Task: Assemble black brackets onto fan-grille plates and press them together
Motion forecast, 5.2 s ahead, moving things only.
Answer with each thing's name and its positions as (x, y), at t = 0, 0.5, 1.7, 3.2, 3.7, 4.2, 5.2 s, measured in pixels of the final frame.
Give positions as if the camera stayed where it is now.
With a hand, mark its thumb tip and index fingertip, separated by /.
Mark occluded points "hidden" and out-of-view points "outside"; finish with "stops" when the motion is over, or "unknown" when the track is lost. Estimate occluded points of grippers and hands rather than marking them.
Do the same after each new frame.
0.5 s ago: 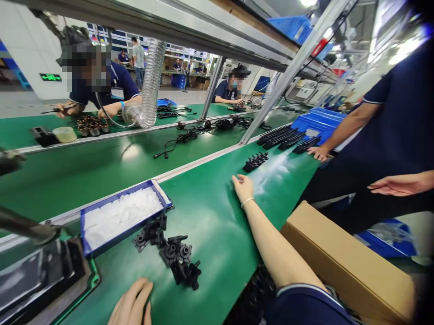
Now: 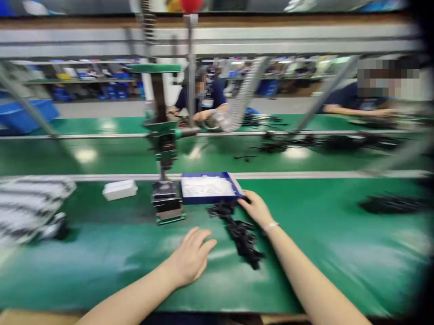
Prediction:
press lever with red knob: (192, 4) hidden hidden hidden (311, 107) (264, 25) hidden
black fan-grille plate housing: (58, 229) (55, 234) (163, 255) (163, 180) (163, 182) (162, 180) (310, 198)
black plastic bracket: hidden hidden (172, 249) (167, 174) (167, 175) (165, 174) (313, 193)
left hand: (202, 256)/(215, 245) (53, 240)/(58, 221) (175, 260)/(172, 236) (171, 183)/(166, 173) (171, 183)/(165, 174) (169, 181)/(164, 173) (230, 239)/(235, 224)
right hand: (233, 197)/(235, 197) (233, 224)/(232, 219) (168, 255)/(171, 247) unknown

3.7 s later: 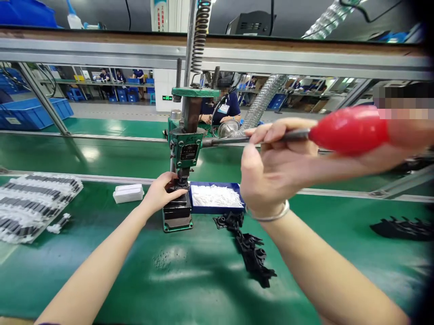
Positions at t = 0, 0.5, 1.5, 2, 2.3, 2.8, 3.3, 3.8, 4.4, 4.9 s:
press lever with red knob: (349, 130) (298, 48) hidden hidden hidden (231, 18) (231, 18) (231, 18) hidden hidden
black fan-grille plate housing: (177, 189) (177, 187) (328, 218) (391, 226) (401, 227) stops
black plastic bracket: (181, 182) (179, 181) (330, 213) (397, 219) (405, 222) stops
left hand: (186, 191)/(180, 181) (185, 189)/(178, 180) (243, 255)/(250, 239) unknown
right hand: (248, 137)/(281, 113) (255, 116)/(323, 43) (322, 213)/(330, 213) (397, 221)/(413, 225) (418, 228)/outside (330, 240)/(330, 241) (184, 236)/(190, 217) (177, 245)/(180, 217) (181, 240)/(184, 214) (180, 232)/(184, 210)

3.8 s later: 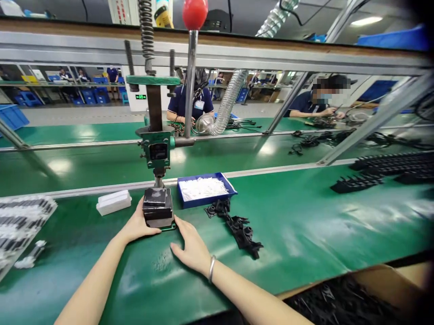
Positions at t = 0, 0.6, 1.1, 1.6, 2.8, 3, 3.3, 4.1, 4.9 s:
left hand: (160, 227)/(149, 194) (160, 214)/(152, 204) unknown
right hand: (174, 245)/(173, 216) (177, 239)/(176, 213) (175, 231)/(176, 209) (176, 229)/(178, 207) (178, 228)/(177, 207) stops

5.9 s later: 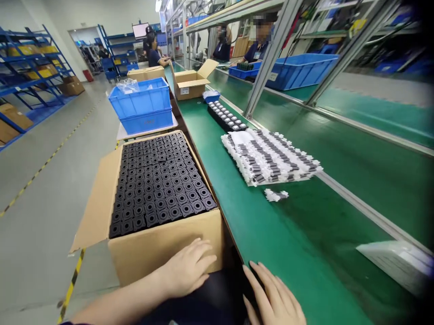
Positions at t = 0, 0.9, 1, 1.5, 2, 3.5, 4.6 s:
bunch of black plastic housings: (198, 202) (198, 202) (198, 202) (205, 198) (205, 196) (212, 182) (199, 200)
left hand: (206, 277)/(216, 259) (188, 206)/(202, 194) (187, 205)/(203, 193) (185, 203)/(210, 203) (186, 203)/(211, 203) (198, 186)/(204, 167) (181, 205)/(204, 199)

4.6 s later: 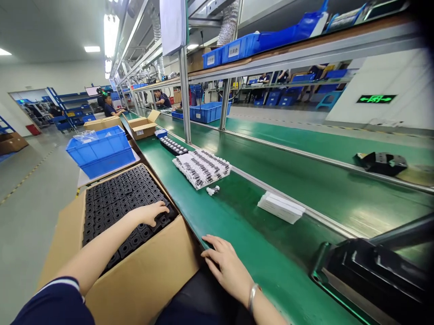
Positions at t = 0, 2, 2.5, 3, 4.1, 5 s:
double row of black plates with white grilles: (173, 146) (173, 146) (173, 146) (173, 146) (176, 147) (161, 155)
right hand: (209, 258)/(202, 259) (183, 151)/(187, 146) (198, 149)/(198, 152) (199, 146)/(201, 145) (176, 152)/(178, 147) (161, 164)/(164, 156)

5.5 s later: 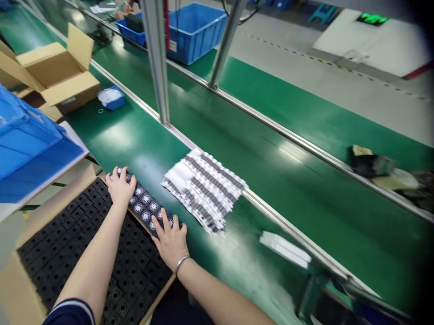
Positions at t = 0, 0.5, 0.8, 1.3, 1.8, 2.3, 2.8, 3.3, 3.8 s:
double row of black plates with white grilles: (143, 204) (211, 278) outside outside hidden hidden hidden hidden hidden
small blue bin of white rings: (111, 97) (111, 97) (111, 97) (111, 97) (111, 97) (111, 97) (113, 101) (149, 130) (165, 145)
left hand: (134, 176)/(128, 168) (195, 241)/(182, 226) (254, 284)/(236, 262) (277, 309)/(259, 278) (151, 192)/(143, 185) (122, 134)/(116, 127) (125, 112)/(122, 108) (162, 150)/(162, 143) (149, 134)/(149, 134)
right hand: (153, 239)/(152, 216) outside/(227, 300) outside outside (205, 251)/(197, 231) (136, 159)/(145, 149) (134, 158)/(142, 148) (132, 161)/(137, 151) (134, 162)/(136, 152)

